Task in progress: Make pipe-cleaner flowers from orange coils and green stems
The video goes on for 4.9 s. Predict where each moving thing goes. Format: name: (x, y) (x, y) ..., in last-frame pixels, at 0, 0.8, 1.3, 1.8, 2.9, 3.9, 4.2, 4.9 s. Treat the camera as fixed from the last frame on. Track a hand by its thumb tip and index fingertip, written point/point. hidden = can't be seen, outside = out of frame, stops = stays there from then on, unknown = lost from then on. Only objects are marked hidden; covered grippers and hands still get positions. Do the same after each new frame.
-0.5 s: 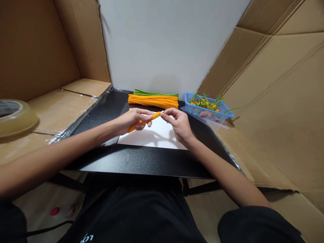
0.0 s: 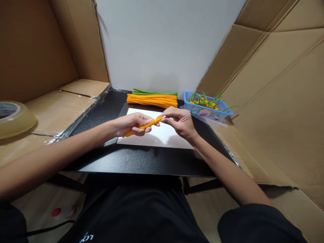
orange pipe-cleaner coil: (144, 126) (152, 114) (151, 120) (152, 125) (151, 118) (152, 126) (152, 129) (149, 116)
left hand: (153, 125)/(157, 127) (140, 115)/(138, 117) (141, 120)/(141, 121) (145, 127)/(148, 127) (147, 121)/(147, 113) (147, 127)/(144, 128) (146, 128)/(144, 132) (143, 115)/(139, 116)
right hand: (160, 120)/(160, 118) (165, 117)/(166, 115) (161, 124)/(161, 120) (154, 129)/(154, 126) (159, 121)/(158, 119) (155, 129)/(156, 125) (152, 131)/(153, 128) (158, 119)/(157, 118)

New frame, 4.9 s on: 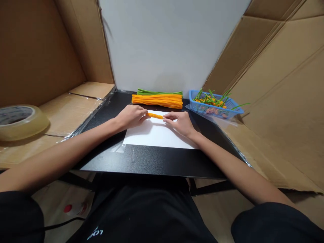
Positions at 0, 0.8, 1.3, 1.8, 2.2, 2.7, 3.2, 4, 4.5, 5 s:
orange pipe-cleaner coil: (154, 116) (148, 116) (143, 116) (143, 116) (143, 116) (143, 116) (143, 116) (153, 110) (157, 112) (158, 110)
thin wooden stick: (163, 117) (168, 117) (199, 114) (195, 111) (204, 115) stops
green pipe cleaner: hidden hidden hidden hidden (153, 88) (132, 53) (176, 102) (183, 104) (184, 102) (184, 100)
left hand: (148, 115)/(145, 116) (142, 112)/(141, 114) (145, 105)/(144, 102) (142, 89)/(142, 91) (142, 82)/(144, 83) (107, 40)/(104, 40) (157, 107)/(153, 107) (155, 113)/(154, 114) (159, 114)/(157, 115) (161, 112)/(159, 114)
right hand: (164, 119)/(162, 118) (176, 119)/(179, 124) (210, 120)/(208, 116) (196, 107)/(199, 105) (156, 92)/(155, 88) (162, 90)/(161, 89) (158, 105)/(157, 107) (163, 107)/(163, 108) (160, 110)/(160, 110) (161, 107)/(162, 109)

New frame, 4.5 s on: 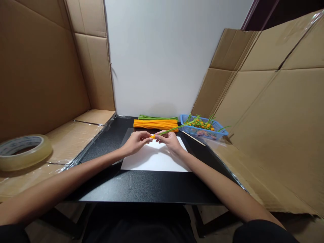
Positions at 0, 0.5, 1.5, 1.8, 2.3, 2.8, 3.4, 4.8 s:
orange pipe-cleaner coil: (152, 138) (153, 137) (147, 139) (147, 139) (152, 136) (152, 136) (152, 135) (167, 134)
green pipe cleaner: (175, 128) (174, 127) (168, 126) (167, 128) (166, 128) (163, 129) (159, 131) (173, 133)
right hand: (155, 135)/(155, 135) (156, 133)/(157, 134) (159, 129)/(161, 131) (154, 132)/(156, 134) (158, 131)/(161, 133) (159, 130)/(161, 131) (157, 131)/(160, 132) (156, 136)/(157, 133)

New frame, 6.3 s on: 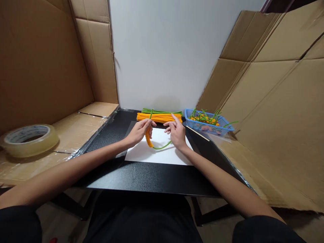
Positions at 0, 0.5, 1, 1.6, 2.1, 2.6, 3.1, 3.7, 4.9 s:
orange pipe-cleaner coil: (148, 138) (131, 119) (142, 126) (148, 140) (151, 134) (148, 131) (148, 131) (149, 133) (151, 134)
green pipe cleaner: (156, 148) (139, 130) (152, 131) (157, 141) (159, 134) (158, 133) (159, 133) stops
left hand: (154, 120)/(155, 126) (120, 105)/(127, 107) (137, 106)/(141, 109) (148, 115)/(153, 134) (156, 122)/(157, 123) (154, 122)/(151, 121) (150, 125)/(152, 123) (151, 126)/(155, 123) (154, 128)/(155, 127)
right hand: (169, 121)/(168, 115) (155, 138)/(153, 137) (161, 124)/(158, 124) (159, 130)/(152, 124) (163, 126)/(157, 122) (164, 128)/(156, 119) (166, 124)/(162, 117) (165, 125)/(160, 121) (163, 126)/(160, 127)

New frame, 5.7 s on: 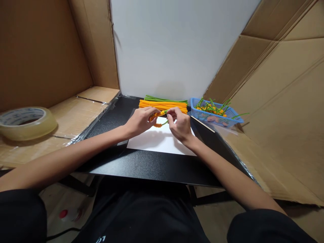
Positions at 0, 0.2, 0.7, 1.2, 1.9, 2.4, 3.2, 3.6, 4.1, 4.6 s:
orange pipe-cleaner coil: (154, 120) (154, 119) (153, 120) (154, 124) (159, 117) (157, 113) (164, 121) (173, 120) (177, 119) (175, 114)
green pipe cleaner: (165, 124) (164, 123) (164, 122) (164, 125) (167, 121) (168, 115) (173, 122) (167, 123) (172, 123) (172, 122)
left hand: (155, 117)/(159, 115) (153, 117)/(158, 114) (152, 117)/(158, 116) (155, 119)/(159, 118) (161, 118)/(158, 116) (158, 115)/(153, 113) (161, 120)/(157, 124) (161, 133)/(155, 136) (158, 140)/(152, 140) (160, 129)/(156, 129)
right hand: (169, 115)/(166, 114) (170, 114)/(168, 113) (169, 113)/(166, 112) (166, 117)/(162, 118) (169, 112)/(171, 112) (170, 110)/(170, 110) (171, 111)/(172, 112) (177, 111)/(179, 112) (182, 109)/(186, 109) (187, 104)/(189, 107)

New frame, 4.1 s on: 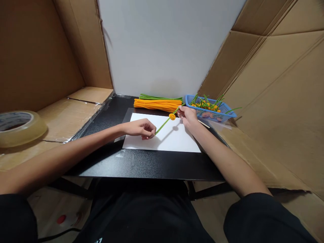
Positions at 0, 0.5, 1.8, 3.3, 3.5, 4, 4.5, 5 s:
orange pipe-cleaner coil: (172, 117) (170, 112) (161, 117) (161, 115) (162, 115) (158, 126) (156, 124) (156, 115)
green pipe cleaner: (167, 121) (167, 120) (163, 113) (164, 112) (165, 110) (161, 114) (160, 114) (167, 112)
left hand: (154, 139)/(147, 139) (155, 128)/(152, 128) (162, 124)/(157, 129) (157, 121)/(157, 120) (153, 118)/(156, 117) (152, 119)/(154, 124) (157, 117)/(155, 110) (160, 111)/(155, 109)
right hand: (177, 107)/(181, 107) (181, 101)/(184, 104) (160, 110)/(161, 113) (165, 107)/(164, 111) (165, 106)/(165, 110) (156, 120)/(156, 122) (154, 121)/(156, 119) (158, 112)/(159, 113)

